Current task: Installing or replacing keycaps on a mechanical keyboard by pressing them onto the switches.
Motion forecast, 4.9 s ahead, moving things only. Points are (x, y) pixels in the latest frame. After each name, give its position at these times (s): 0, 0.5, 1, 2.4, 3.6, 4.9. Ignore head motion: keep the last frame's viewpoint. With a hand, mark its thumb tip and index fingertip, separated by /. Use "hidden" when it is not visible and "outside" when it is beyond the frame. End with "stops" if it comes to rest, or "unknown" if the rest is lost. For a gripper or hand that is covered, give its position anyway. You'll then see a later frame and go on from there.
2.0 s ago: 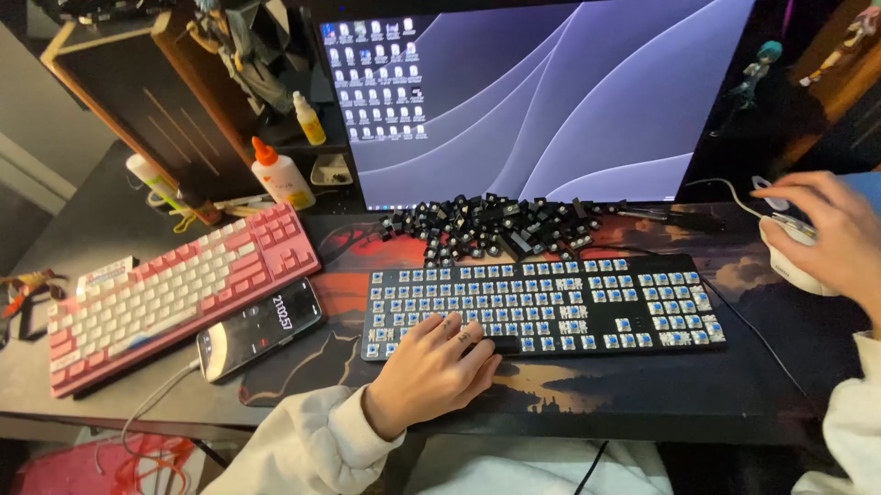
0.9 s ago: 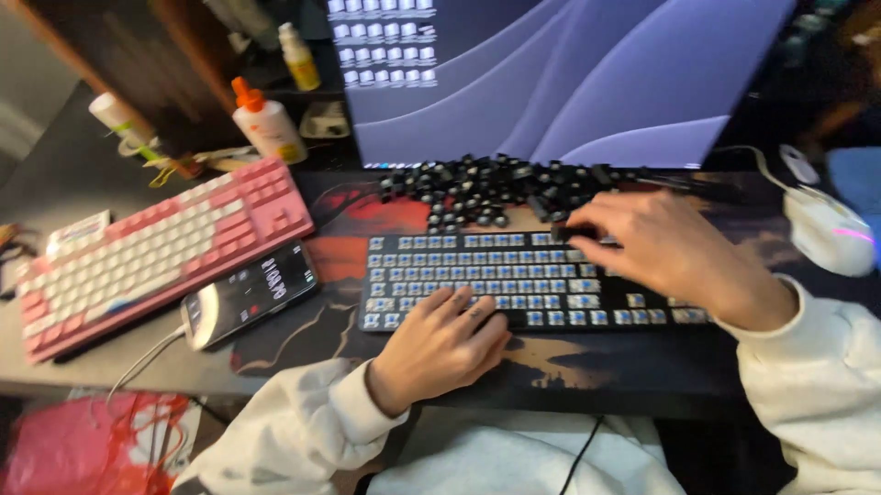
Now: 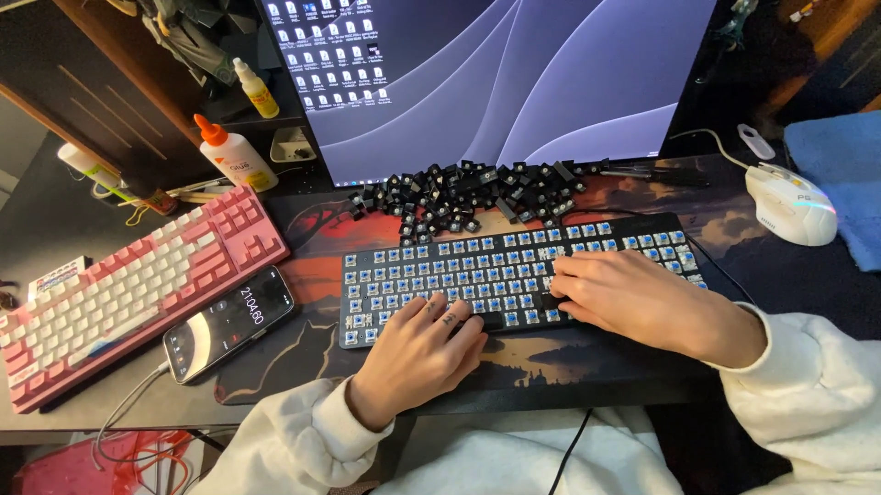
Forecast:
wide black keycap (Enter): hidden hidden hidden (507, 206) (566, 233) (553, 279)
right hand: (563, 308)/(568, 300) (564, 306)/(568, 296) (561, 305)/(560, 294) (494, 222)/(502, 186) (561, 238)/(551, 218) (565, 283)/(549, 268)

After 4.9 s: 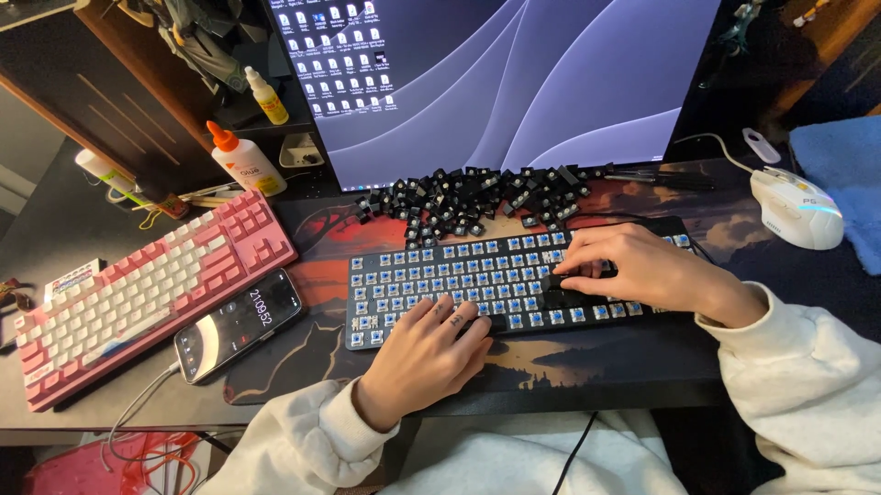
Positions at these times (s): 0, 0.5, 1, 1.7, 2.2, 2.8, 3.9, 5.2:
wide black keycap (Backspace): hidden hidden hidden hidden hidden (464, 185) (550, 241) (548, 255)
right hand: (568, 287)/(552, 272) (565, 286)/(557, 279) (561, 286)/(561, 283) (560, 302)/(552, 277) (556, 306)/(558, 280) (472, 194)/(463, 177) (561, 253)/(547, 233) (543, 250)/(559, 250)

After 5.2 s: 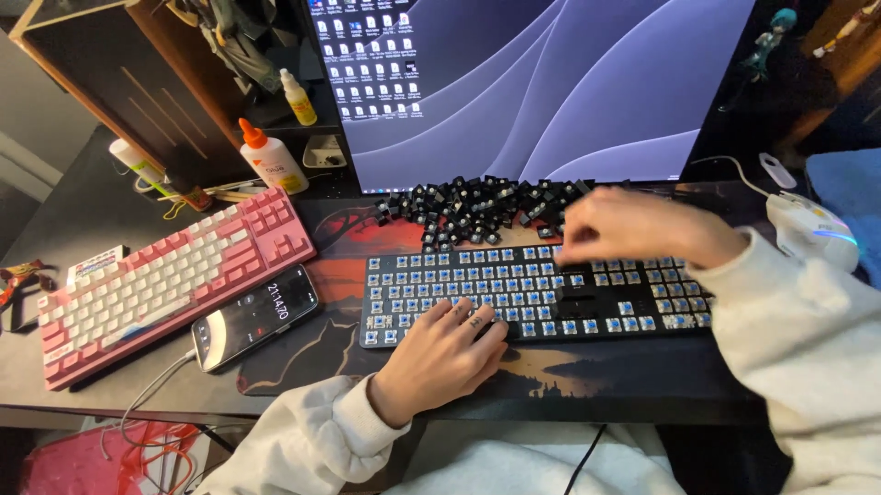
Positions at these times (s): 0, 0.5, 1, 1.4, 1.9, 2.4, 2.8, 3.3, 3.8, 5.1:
medium black keycap (backslash): hidden (500, 187) (514, 191) (536, 217) (573, 272) (579, 277) stops
right hand: (562, 262)/(577, 263) (506, 195)/(493, 181) (523, 195)/(500, 187) (546, 226)/(524, 220) (574, 285)/(560, 265) (579, 288)/(569, 271) (581, 289)/(572, 278) (584, 291)/(584, 289) (580, 293)/(583, 281) (623, 275)/(567, 271)

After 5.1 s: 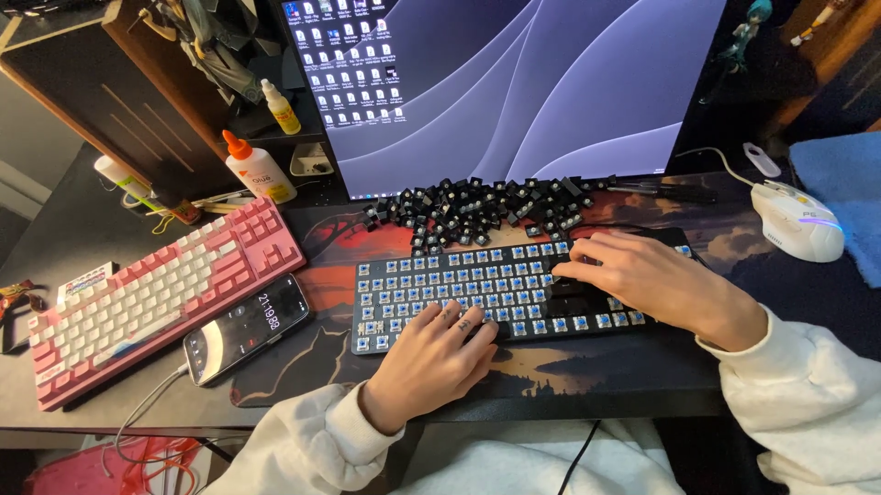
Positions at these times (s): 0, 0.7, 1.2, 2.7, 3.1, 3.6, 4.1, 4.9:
small black keycap: hidden hidden hidden (517, 215) (516, 248) (546, 261) (647, 238) (640, 255)
left hand: (494, 346)/(487, 333) (494, 346)/(487, 332) (493, 346)/(487, 331) (494, 345)/(486, 334) (496, 345)/(486, 336) (495, 341)/(484, 336) (482, 331)/(482, 334) (482, 334)/(487, 331)
right hand: (613, 270)/(557, 267) (617, 271)/(562, 268) (606, 257)/(561, 265) (516, 226)/(510, 208) (524, 267)/(519, 242) (547, 275)/(545, 255) (646, 253)/(639, 238) (642, 261)/(630, 252)

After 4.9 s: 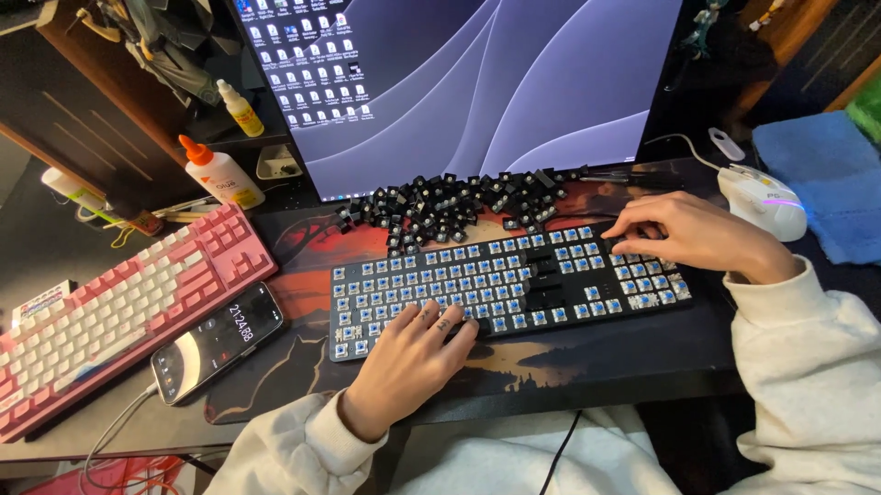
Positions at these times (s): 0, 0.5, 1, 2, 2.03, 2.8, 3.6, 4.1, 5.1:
wide black keycap (left Shift): hidden hidden (468, 195) (482, 227) (483, 232) (494, 267) (342, 334) stops
left hand: (461, 332)/(465, 329) (470, 336)/(462, 332) (470, 333)/(463, 332) (473, 333)/(465, 332) (473, 333)/(465, 332) (461, 327)/(463, 333) (321, 331)/(325, 315) (319, 342)/(316, 332) (324, 322)/(317, 326)
right hand: (616, 250)/(604, 241) (614, 249)/(604, 237) (476, 206)/(463, 195) (491, 229)/(470, 216) (492, 233)/(472, 220) (501, 283)/(484, 268) (354, 340)/(361, 335) (347, 335)/(359, 334) (391, 291)/(392, 291)

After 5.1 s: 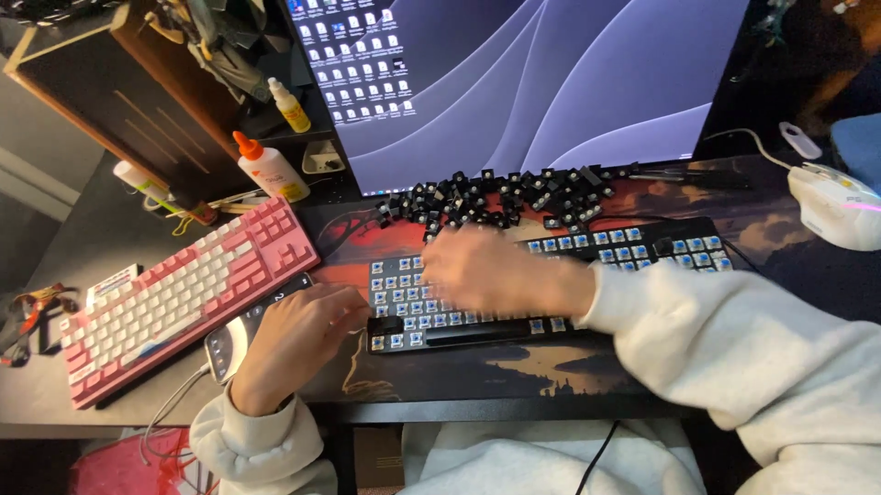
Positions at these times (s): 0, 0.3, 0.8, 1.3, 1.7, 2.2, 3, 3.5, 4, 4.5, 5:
small black keycap: hidden hidden hidden hidden (506, 194) (507, 239) stops
left hand: (365, 315)/(358, 319) (396, 319)/(435, 314) (492, 356)/(503, 337) (496, 354)/(499, 344) stops
right hand: (430, 287)/(431, 287) (547, 195)/(541, 198) (503, 196)/(508, 193) (509, 200)/(506, 190) (513, 201)/(506, 192) (509, 248)/(514, 237) (512, 251)/(514, 241) (510, 253)/(515, 241) (509, 252)/(512, 235) (512, 249)/(516, 237) (681, 207)/(662, 175)

